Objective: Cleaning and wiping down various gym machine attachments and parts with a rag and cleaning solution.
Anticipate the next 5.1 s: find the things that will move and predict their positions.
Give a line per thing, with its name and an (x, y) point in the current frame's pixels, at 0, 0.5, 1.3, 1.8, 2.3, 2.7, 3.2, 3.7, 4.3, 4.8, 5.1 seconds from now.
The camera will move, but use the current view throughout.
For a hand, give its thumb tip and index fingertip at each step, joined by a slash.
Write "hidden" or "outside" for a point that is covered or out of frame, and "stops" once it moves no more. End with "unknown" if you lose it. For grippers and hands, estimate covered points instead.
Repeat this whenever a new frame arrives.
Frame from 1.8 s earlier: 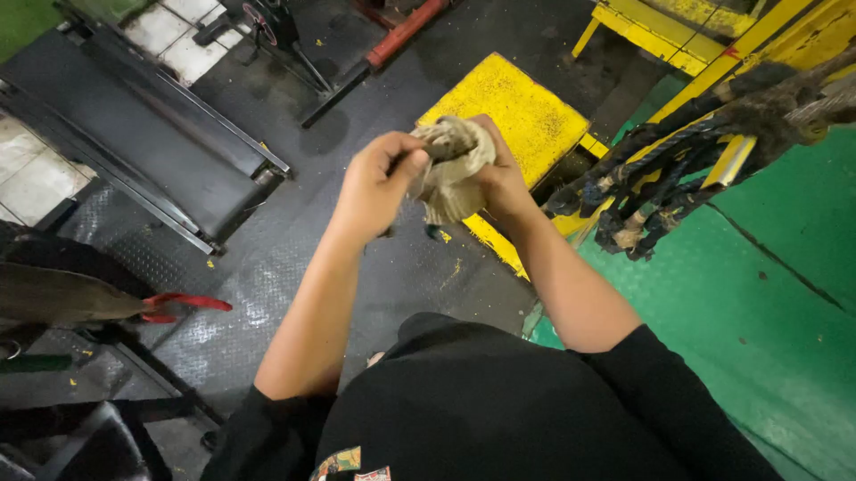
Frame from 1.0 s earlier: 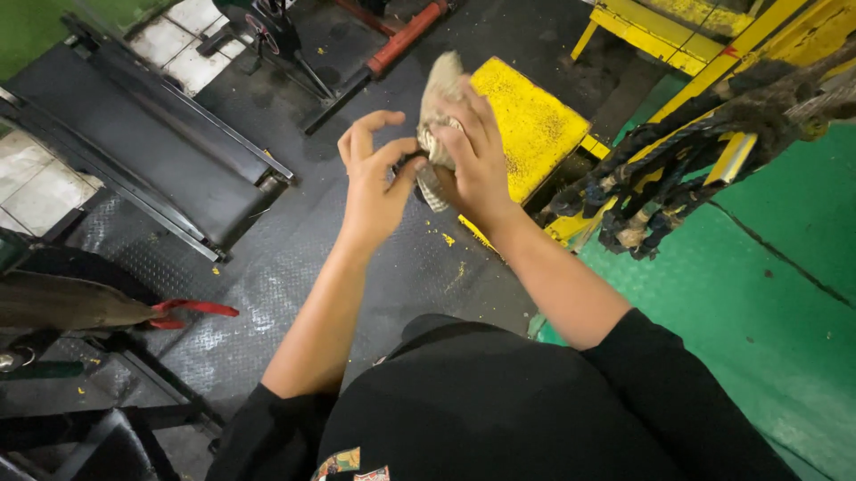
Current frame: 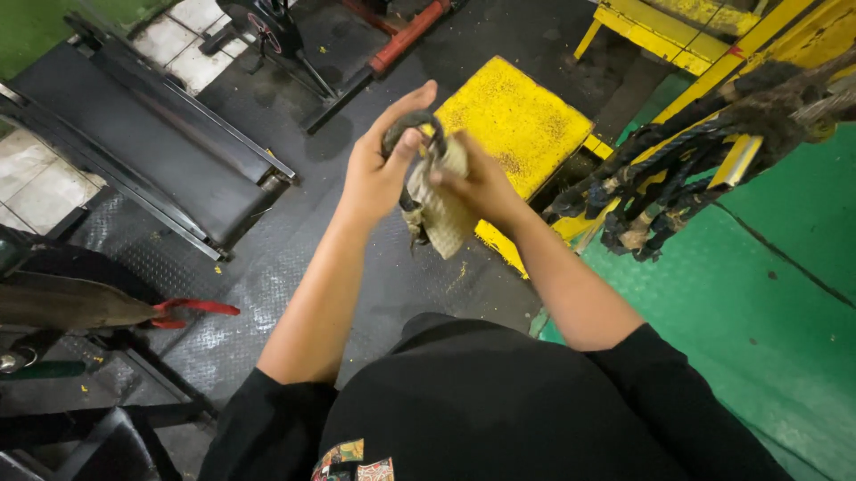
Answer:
beige knitted rag: (443, 196) (473, 144) (461, 168) (528, 61) (435, 125) (471, 152) (460, 190) (445, 187) (495, 174) (460, 189) (498, 159)
dark twisted rope attachment: (408, 134) (404, 149) (434, 158) (421, 166) (410, 196) (389, 174) (424, 164) (407, 160) (437, 199) (447, 245) (453, 193)
left hand: (419, 130)/(426, 99) (408, 113)/(411, 114) (446, 187)/(422, 158) (439, 196)/(432, 163) (430, 201)/(428, 156) (415, 180)/(407, 160) (456, 199)/(432, 173) (435, 174)/(416, 170) (450, 218)/(447, 212) (477, 261)/(462, 276) (470, 221)/(451, 224)
right hand: (434, 174)/(443, 148) (506, 135)/(499, 111) (465, 128)/(480, 104) (488, 84)/(541, 53) (426, 170)/(411, 126) (478, 129)/(486, 107) (475, 163)/(465, 154) (437, 236)/(456, 156) (517, 163)/(499, 151) (457, 218)/(439, 164) (479, 162)/(498, 137)

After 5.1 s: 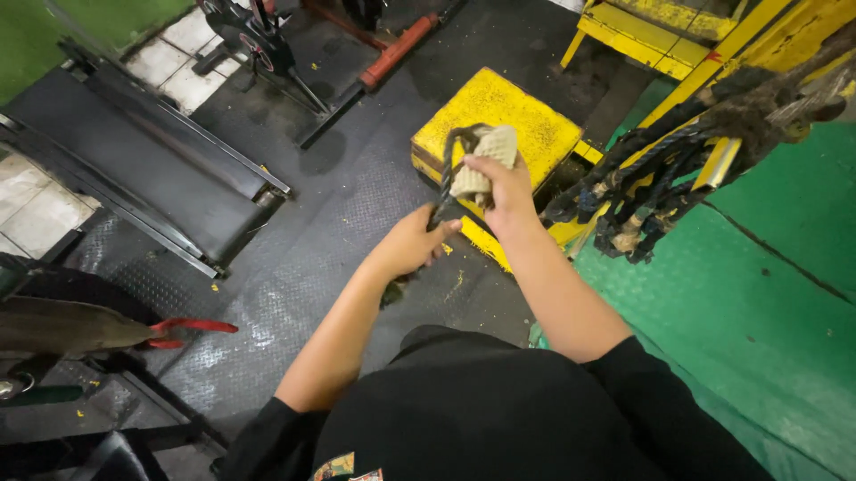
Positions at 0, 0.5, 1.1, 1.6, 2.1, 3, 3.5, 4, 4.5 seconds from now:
beige knitted rag: (486, 162) (442, 164) (467, 169) (392, 221) (270, 304) outside stops
dark twisted rope attachment: (443, 196) (410, 205) (354, 166) (239, 202) (179, 287) (75, 399) (281, 249) (569, 237) (709, 135)
left hand: (460, 224)/(442, 227) (426, 219)/(398, 206) (372, 173)/(388, 172) (208, 192)/(248, 189) (197, 291)/(225, 266) (97, 396)/(120, 394) (299, 270)/(300, 248) (578, 278)/(560, 232) (637, 166)/(613, 156)
right hand: (468, 165)/(485, 140) (445, 192)/(445, 136) (463, 175)/(479, 143) (396, 236)/(367, 198) (276, 317)/(232, 299) (0, 350)/outside (298, 307)/(290, 236) (541, 283)/(555, 265) (711, 234)/(707, 221)

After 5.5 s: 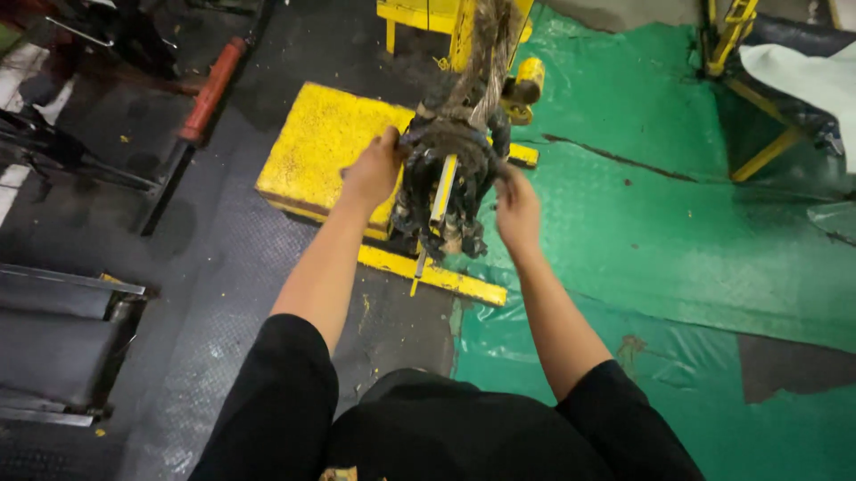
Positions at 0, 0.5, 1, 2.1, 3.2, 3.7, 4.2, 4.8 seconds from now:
beige knitted rag: outside outside outside outside (159, 438) (242, 377) (161, 396) (218, 378)
olive webbing strap with red ties: outside outside outside outside outside outside (134, 446) outside
left hand: (400, 154)/(394, 143) (400, 181)/(394, 174) (267, 341)/(255, 341) outside outside outside (145, 426)/(155, 395) (103, 427)/(113, 401)
right hand: (497, 182)/(502, 164) (485, 190)/(491, 172) (445, 349)/(447, 347) outside (125, 457)/(128, 431) (224, 386)/(224, 361) (161, 445)/(99, 396) (203, 421)/(179, 373)

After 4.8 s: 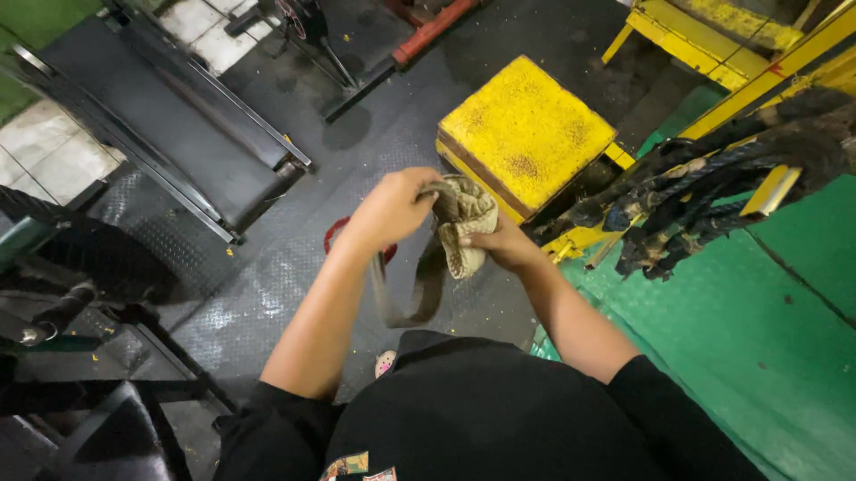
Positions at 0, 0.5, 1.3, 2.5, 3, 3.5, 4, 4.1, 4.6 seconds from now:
beige knitted rag: (465, 224) (479, 188) (467, 185) (505, 128) (444, 159) (455, 191) (453, 170) (460, 166) (473, 221)
olive webbing strap with red ties: (425, 261) (441, 246) (430, 243) (407, 203) (421, 170) (400, 188) (426, 155) (442, 165) (427, 211)
left hand: (428, 199)/(440, 185) (436, 207)/(457, 153) (433, 191)/(438, 176) (424, 173)/(412, 146) (431, 159)/(414, 158) (394, 129)/(372, 129) (440, 153)/(421, 115) (462, 171)/(436, 118) (445, 189)/(459, 131)
right hand: (462, 245)/(452, 201) (469, 213)/(481, 162) (454, 216)/(465, 170) (498, 166)/(511, 97) (423, 196)/(438, 140) (437, 215)/(451, 166) (413, 203)/(462, 136) (418, 212)/(471, 129) (448, 209)/(435, 141)

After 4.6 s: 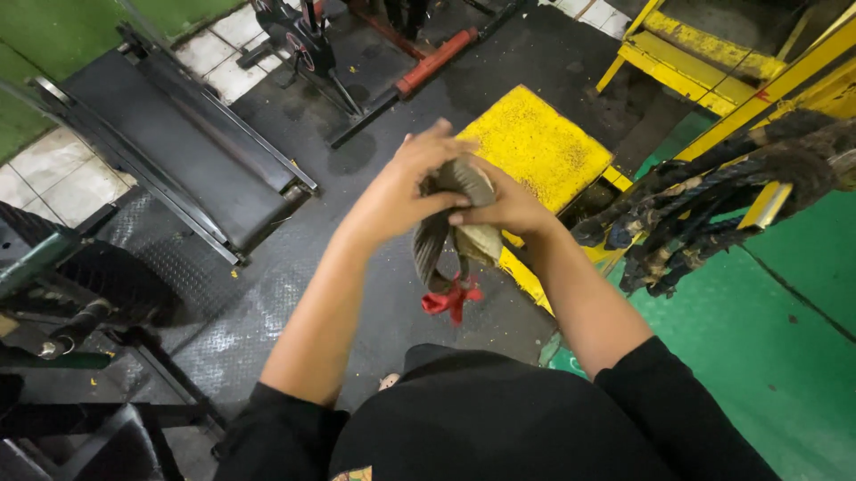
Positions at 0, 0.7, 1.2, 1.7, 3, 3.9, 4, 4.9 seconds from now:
beige knitted rag: (481, 237) (441, 209) (438, 244) (459, 175) (257, 190) (198, 305) hidden hidden
olive webbing strap with red ties: (439, 224) (419, 154) (377, 176) (414, 171) (258, 314) (230, 317) (250, 304) (702, 284)
left hand: (456, 202)/(470, 148) (433, 149)/(409, 156) (375, 120)/(354, 128) (434, 174)/(384, 132) (265, 323)/(257, 310) (227, 304)/(218, 297) (245, 300)/(237, 293) (642, 295)/(668, 246)
right hand: (458, 223)/(446, 159) (421, 231)/(443, 154) (414, 259)/(425, 211) (430, 177)/(444, 128) (197, 198)/(206, 148) (124, 281)/(50, 265) (136, 271)/(81, 234) (706, 304)/(735, 313)

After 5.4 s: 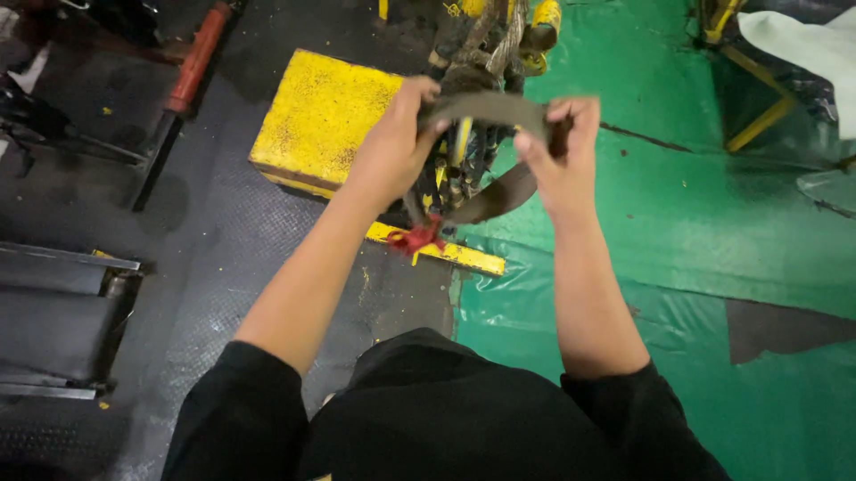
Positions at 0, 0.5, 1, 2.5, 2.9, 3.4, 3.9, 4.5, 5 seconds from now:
beige knitted rag: hidden hidden (191, 404) (191, 404) (152, 409) outside outside outside outside
olive webbing strap with red ties: (484, 127) (450, 122) (517, 142) stops
left hand: (444, 126)/(433, 92) (408, 124)/(406, 102) (354, 290)/(326, 266) (262, 429)/(255, 428) (252, 403)/(237, 396) (181, 425)/(165, 418) outside outside outside
right hand: (515, 139)/(556, 118) (474, 120)/(499, 97) (399, 283)/(406, 254) (296, 391)/(291, 379) (283, 396)/(260, 370) (223, 388)/(223, 381) (129, 465)/(126, 456) outside (165, 467)/(145, 451)

